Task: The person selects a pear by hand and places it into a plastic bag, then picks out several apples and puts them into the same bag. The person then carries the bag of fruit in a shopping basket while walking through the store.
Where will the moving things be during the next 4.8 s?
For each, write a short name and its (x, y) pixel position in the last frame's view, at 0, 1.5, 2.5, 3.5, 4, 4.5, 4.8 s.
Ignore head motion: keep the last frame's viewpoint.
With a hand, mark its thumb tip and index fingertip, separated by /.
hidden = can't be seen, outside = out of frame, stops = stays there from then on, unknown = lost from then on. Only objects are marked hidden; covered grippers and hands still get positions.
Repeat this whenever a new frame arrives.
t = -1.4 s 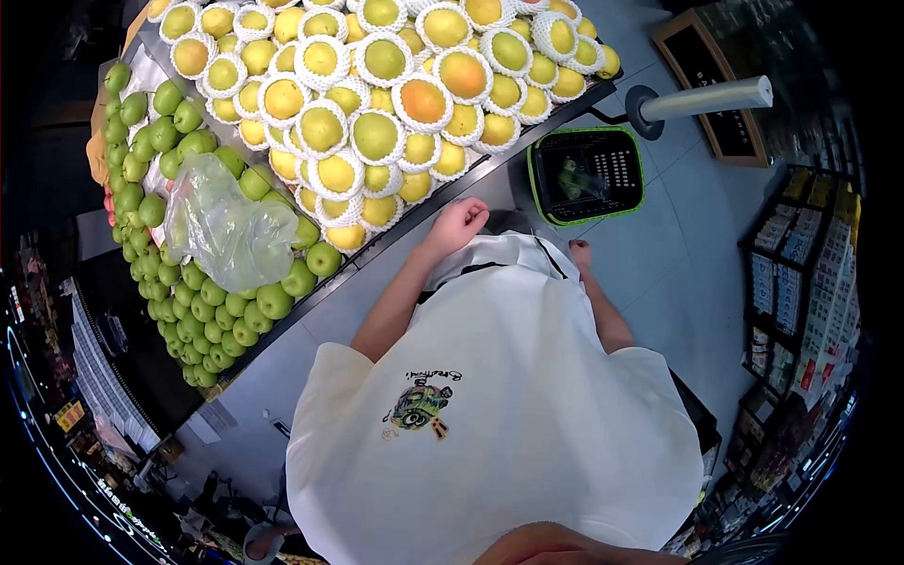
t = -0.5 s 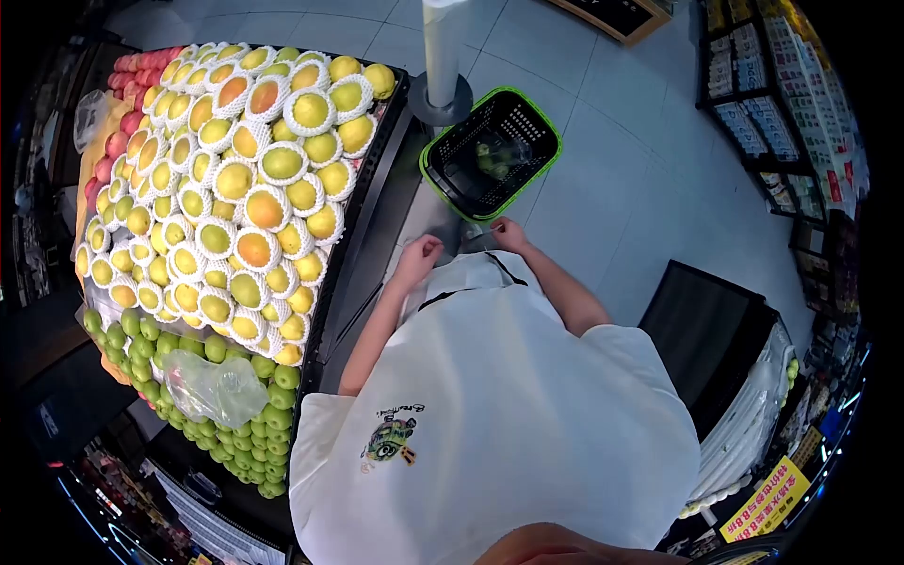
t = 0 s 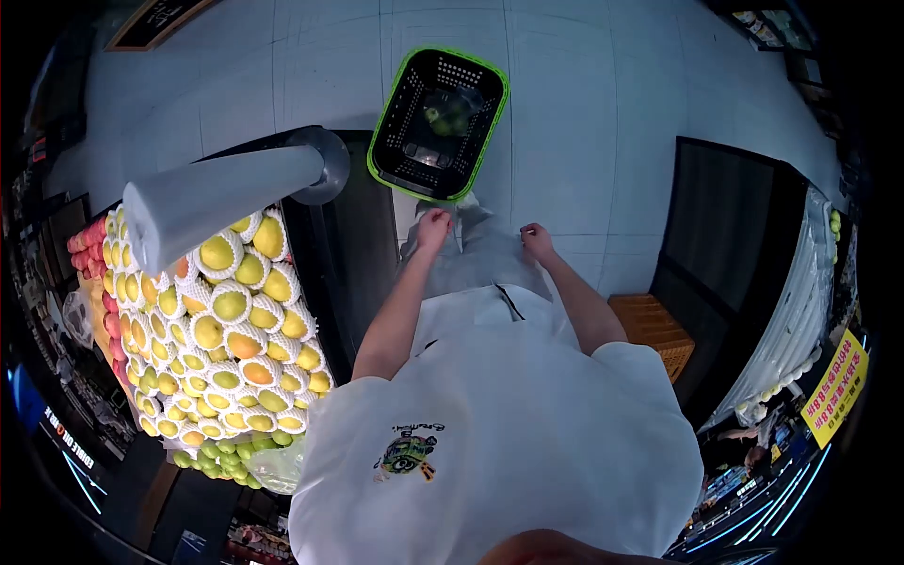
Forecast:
black shopping basket with green handle: (438, 123) (443, 104) (450, 164) (494, 166) (497, 152) (476, 101) (465, 83)
left hand: (449, 211)/(449, 213) (468, 170)/(466, 167) (442, 268)/(439, 260) (547, 303)/(532, 288) (588, 273)/(572, 275) (625, 223)/(607, 235) (629, 197)/(617, 210)
right hand: (522, 233)/(520, 230) (497, 88)/(501, 79) (480, 284)/(487, 268) (586, 276)/(585, 263) (621, 237)/(611, 227) (646, 180)/(637, 177) (648, 154)/(638, 154)

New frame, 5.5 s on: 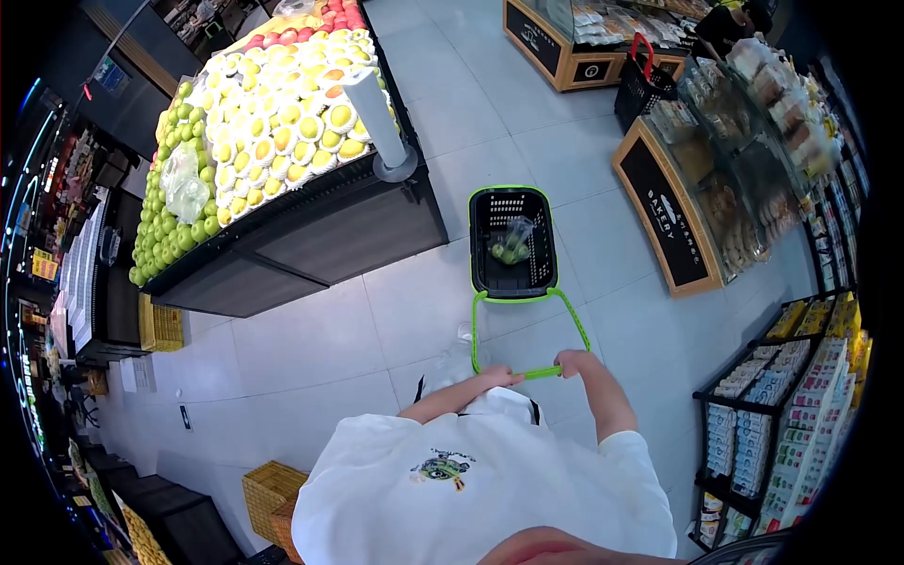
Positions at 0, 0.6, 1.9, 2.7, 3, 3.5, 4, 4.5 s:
black shopping basket with green handle: (513, 244) (519, 192) (479, 89) (436, 54) (432, 41) (420, 17) (402, 16) (389, 15)
left hand: (525, 376)/(509, 383) (577, 304)/(568, 317) (528, 157)/(517, 157) (475, 98)/(473, 101) (459, 84)/(455, 87) (433, 47)/(428, 42) (406, 83)/(405, 91) unknown
right hand: (564, 375)/(557, 371) (612, 290)/(605, 287) (547, 150)/(544, 145) (492, 89)/(489, 88) (473, 76)/(471, 77) (446, 42)/(447, 46) (429, 30)/(429, 32) (413, 22)/(416, 21)

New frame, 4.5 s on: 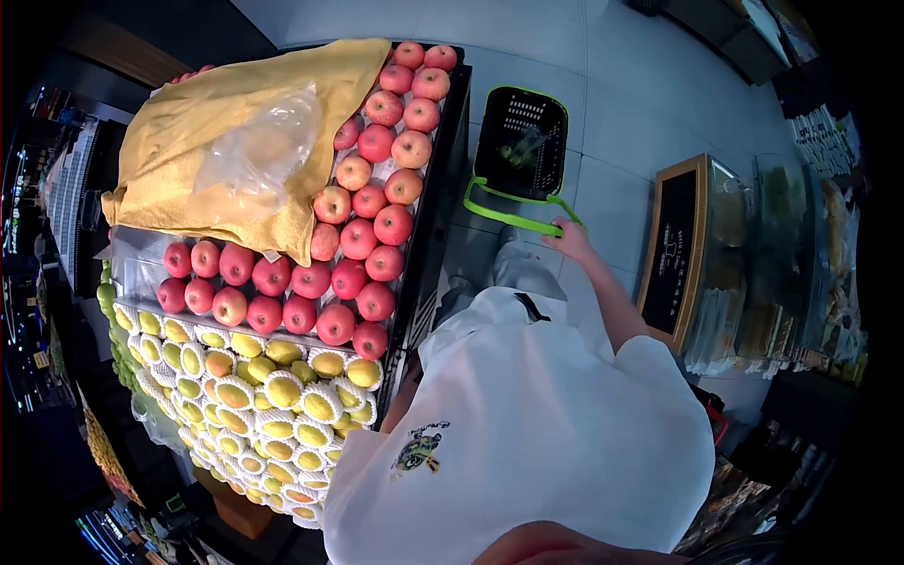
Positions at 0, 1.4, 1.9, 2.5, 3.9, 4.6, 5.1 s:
black shopping basket with green handle: (521, 145) (517, 74) (505, 84) (504, 87) (501, 93) stops
clear plastic bag: (258, 153) (258, 153) (258, 153) (258, 153) (310, 171) (392, 164) (373, 159)
right hand: (542, 239)/(552, 228) (498, 89)/(507, 88) (478, 87)/(481, 81) (479, 86)/(485, 78) (386, 150)/(366, 117) (391, 139)/(376, 127) (385, 120)/(368, 86)

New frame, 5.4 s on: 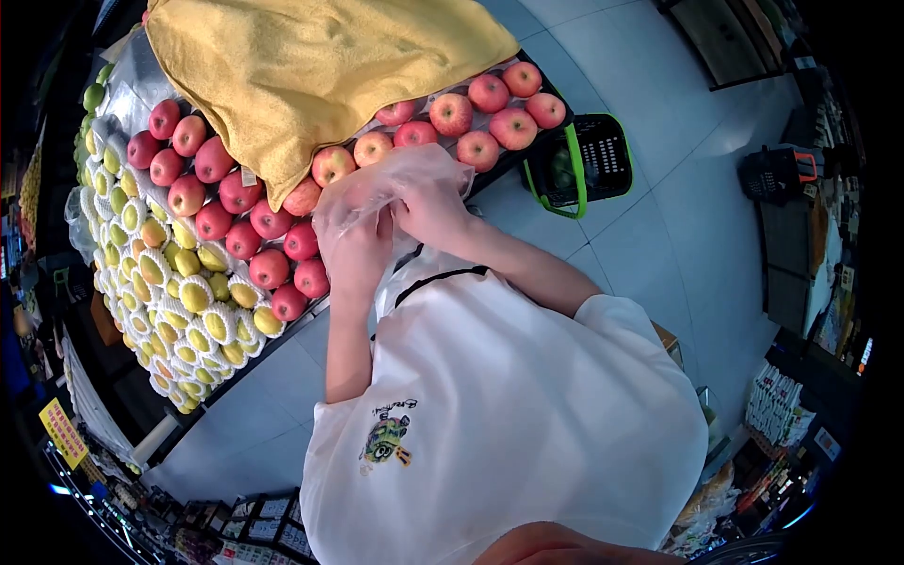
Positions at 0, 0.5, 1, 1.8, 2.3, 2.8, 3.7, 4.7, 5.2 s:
clear plastic bag: (394, 198) (381, 196) (372, 189) (366, 190) (374, 182) (358, 188) (351, 189) (361, 190) (365, 185)
red apple: (521, 79) (521, 79) (521, 79) (521, 79) (521, 79) (521, 79) (521, 79) (535, 61) (546, 97)
left hand: (380, 213)/(378, 179) (370, 235)/(359, 204) (368, 200)/(370, 182) (342, 193)/(341, 178) (340, 211)/(341, 179) (352, 223)/(334, 170) (374, 225)/(371, 203) (412, 190)/(409, 176) (415, 187)/(414, 172)
right hand: (395, 200)/(381, 189) (408, 201)/(391, 180) (372, 174)/(363, 162) (376, 181)/(364, 168) (405, 185)/(386, 177) (366, 202)/(343, 182) (396, 198)/(377, 169) (527, 72)/(534, 40) (581, 71)/(521, 77)

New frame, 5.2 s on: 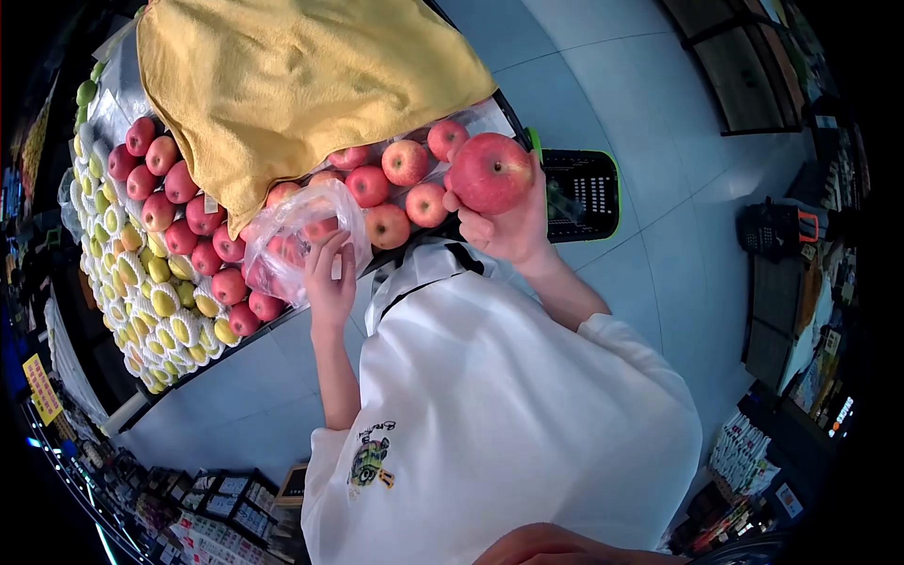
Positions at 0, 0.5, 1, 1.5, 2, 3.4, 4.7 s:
clear plastic bag: (305, 237) (298, 243) (279, 254) (285, 250) (282, 254) (297, 243) (292, 248)
red apple: (490, 172) (393, 232) (328, 293) (306, 249) (275, 257) (288, 243) (288, 245)
red apple: (446, 140) (446, 140) (446, 140) (446, 140) (446, 140) (446, 137) (349, 217)
left hand: (347, 249)/(346, 235) (338, 269)/(336, 246) (347, 317)/(310, 260) (313, 265)/(277, 234) (296, 262)/(256, 244) (309, 248)/(267, 228) (306, 259)/(263, 238)
right hand: (536, 146)/(455, 154) (393, 280)/(379, 209) (345, 323)/(303, 290) (350, 306)/(323, 261) (364, 277)/(356, 253) (441, 158)/(455, 119) (353, 258)/(352, 178)

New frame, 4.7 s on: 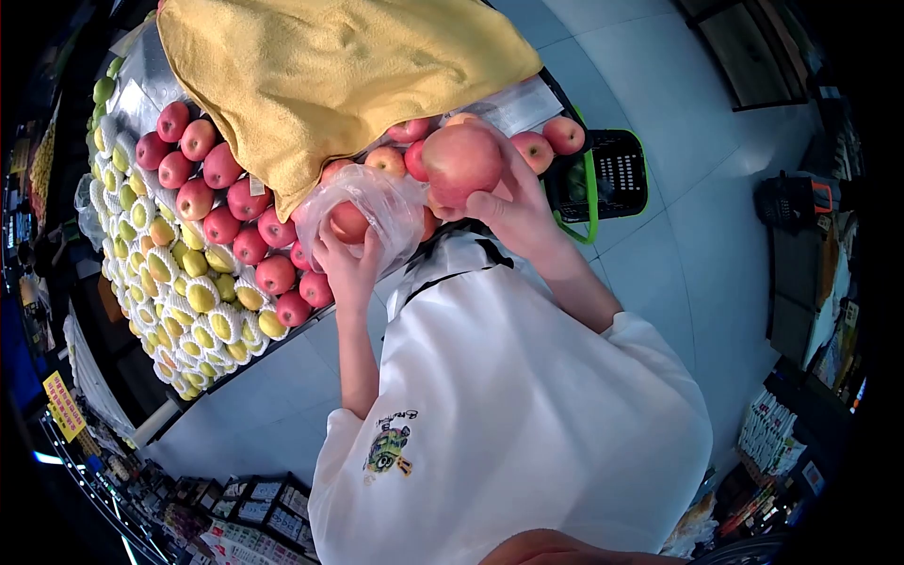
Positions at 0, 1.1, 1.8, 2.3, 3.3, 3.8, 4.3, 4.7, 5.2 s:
clear plastic bag: (360, 219) (339, 225) (363, 225) (373, 218) (372, 219) (356, 223) (345, 220) (357, 227) (364, 223)
red apple: (462, 162) (329, 281) (371, 213) (388, 209) stops
red-yellow streaked apple: (459, 121) (459, 121) (459, 121) (463, 132) (465, 149) (428, 186) (370, 258) (338, 231) (339, 224)
left hand: (373, 232)/(325, 212) (348, 281)/(311, 260) (394, 223)/(377, 184) (407, 223)/(385, 187) (404, 221)/(383, 188) (353, 237)/(341, 215) (361, 284)/(353, 229) (363, 240)/(307, 221) (365, 238)/(315, 209)
right hand: (477, 197)/(456, 128) (389, 232)/(392, 196) (389, 286)/(373, 244) (462, 156)/(455, 114) (505, 137)/(444, 141) (458, 171)/(408, 177) (383, 295)/(356, 250) (393, 213)/(411, 165) (391, 182)/(384, 179)

